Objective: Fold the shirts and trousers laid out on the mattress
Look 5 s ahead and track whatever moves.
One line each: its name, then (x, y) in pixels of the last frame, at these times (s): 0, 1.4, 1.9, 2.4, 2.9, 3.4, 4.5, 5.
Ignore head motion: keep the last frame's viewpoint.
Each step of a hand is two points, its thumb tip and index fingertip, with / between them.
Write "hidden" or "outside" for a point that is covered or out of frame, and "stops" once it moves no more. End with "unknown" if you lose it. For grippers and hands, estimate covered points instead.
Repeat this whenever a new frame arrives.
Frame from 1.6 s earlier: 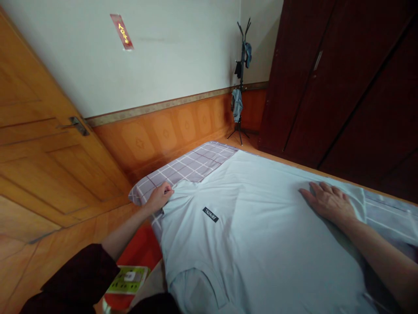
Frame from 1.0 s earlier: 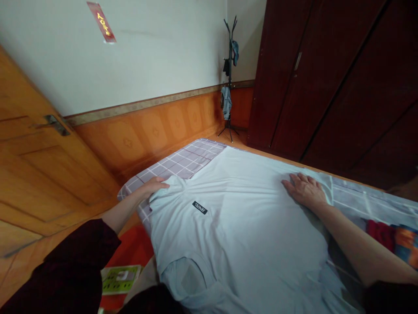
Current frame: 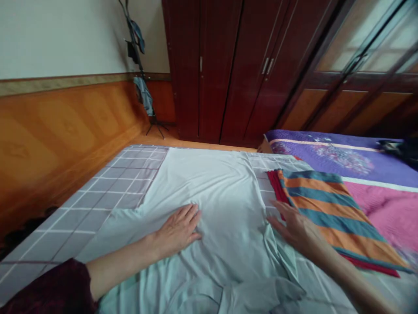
pale grey-green T-shirt: (202, 222) (189, 216) (188, 215) (190, 223) (193, 221) (194, 222) (196, 206) (200, 203)
right hand: (268, 216)/(266, 202) (269, 219)/(269, 223) (274, 224)/(273, 227) (274, 231)/(273, 233) (288, 254)/(287, 257) (289, 241)/(287, 230) (231, 164)/(238, 158) (231, 161)/(238, 155)

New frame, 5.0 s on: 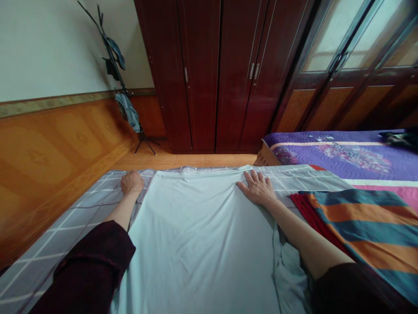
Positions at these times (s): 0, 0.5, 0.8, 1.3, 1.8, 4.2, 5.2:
pale grey-green T-shirt: (204, 253) (199, 253) (201, 255) (204, 256) (207, 281) (209, 283) (221, 308)
right hand: (238, 183)/(245, 173) (259, 171)/(262, 167) (262, 172)/(264, 167) (263, 171)/(265, 164) (282, 255)/(285, 239) (257, 220)/(256, 212) unknown

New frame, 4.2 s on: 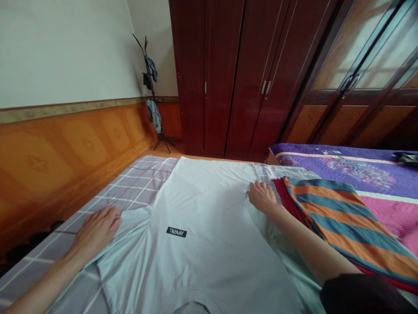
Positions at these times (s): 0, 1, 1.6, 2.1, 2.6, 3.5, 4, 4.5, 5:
pale grey-green T-shirt: (208, 222) (213, 225) (212, 222) (219, 227) (219, 226) (215, 218) (211, 216) (211, 219) (210, 221)
left hand: (124, 220)/(124, 215) (105, 234)/(103, 235) (96, 237)/(99, 228) (158, 232)/(163, 211) (118, 286)/(133, 250) (117, 291)/(136, 276) (120, 292)/(137, 282) (121, 289)/(135, 284) (120, 282)/(132, 275)
right hand: (245, 193)/(246, 190) outside/(154, 288) outside outside (187, 277)/(173, 278) (165, 208)/(168, 205) (166, 199)/(166, 200) (175, 200)/(177, 202) (181, 224)/(177, 205)

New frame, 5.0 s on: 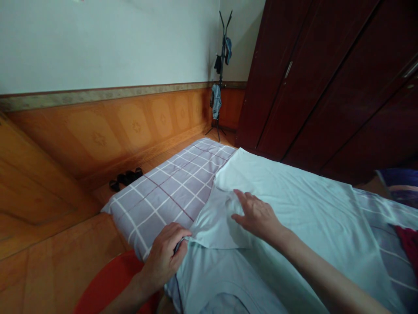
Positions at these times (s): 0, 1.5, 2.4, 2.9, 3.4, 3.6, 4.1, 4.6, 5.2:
pale grey-green T-shirt: (278, 234) (281, 245) (263, 224) (259, 224) (257, 223) (259, 223) (262, 225) stops
left hand: (184, 239)/(192, 238) outside unknown
right hand: (236, 217)/(234, 196) outside outside outside (402, 306)/(377, 290) (410, 311)/(384, 296) (405, 312)/(384, 300) (394, 303)/(386, 301) (388, 292)/(387, 300)

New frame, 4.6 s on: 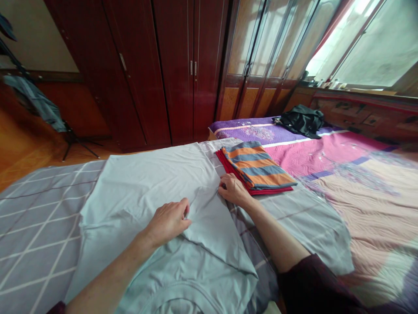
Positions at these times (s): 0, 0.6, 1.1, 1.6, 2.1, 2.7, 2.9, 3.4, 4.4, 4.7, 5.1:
left hand: (185, 220)/(186, 218) (191, 209)/(189, 212) (192, 208)/(191, 210) (196, 211)/(196, 194) (187, 223)/(196, 206) (191, 212)/(194, 204) (191, 216)/(192, 205) (188, 211)/(191, 207) (212, 227)/(218, 208) (217, 238)/(216, 211) (220, 250)/(216, 212)
right hand: (223, 188)/(221, 190) (220, 186)/(221, 189) (218, 189)/(219, 190) (206, 188)/(206, 188) (216, 180)/(211, 181) (218, 185)/(217, 188) (215, 188)/(216, 189) (213, 188)/(213, 181) outside/(226, 273) (223, 270)/(218, 229) (214, 218)/(214, 193)

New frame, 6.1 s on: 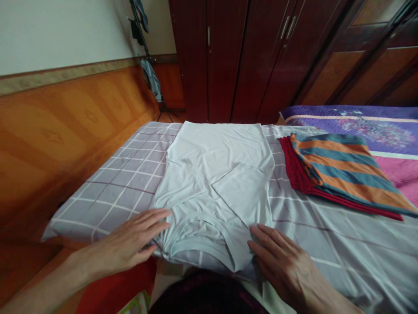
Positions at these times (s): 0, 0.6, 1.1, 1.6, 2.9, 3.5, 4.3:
pale grey-green T-shirt: (217, 174) (217, 173) (216, 172) (214, 170) (217, 169) (216, 164) (216, 165)
left hand: (153, 240)/(171, 227) (151, 230)/(160, 233) (142, 222)/(165, 211) (140, 206)/(158, 209) unknown
right hand: (265, 254)/(248, 246) (272, 252)/(253, 239) (275, 244)/(253, 232) (284, 229)/(266, 227) (268, 145)/(266, 151) (252, 138)/(254, 143) (234, 147)/(236, 138)

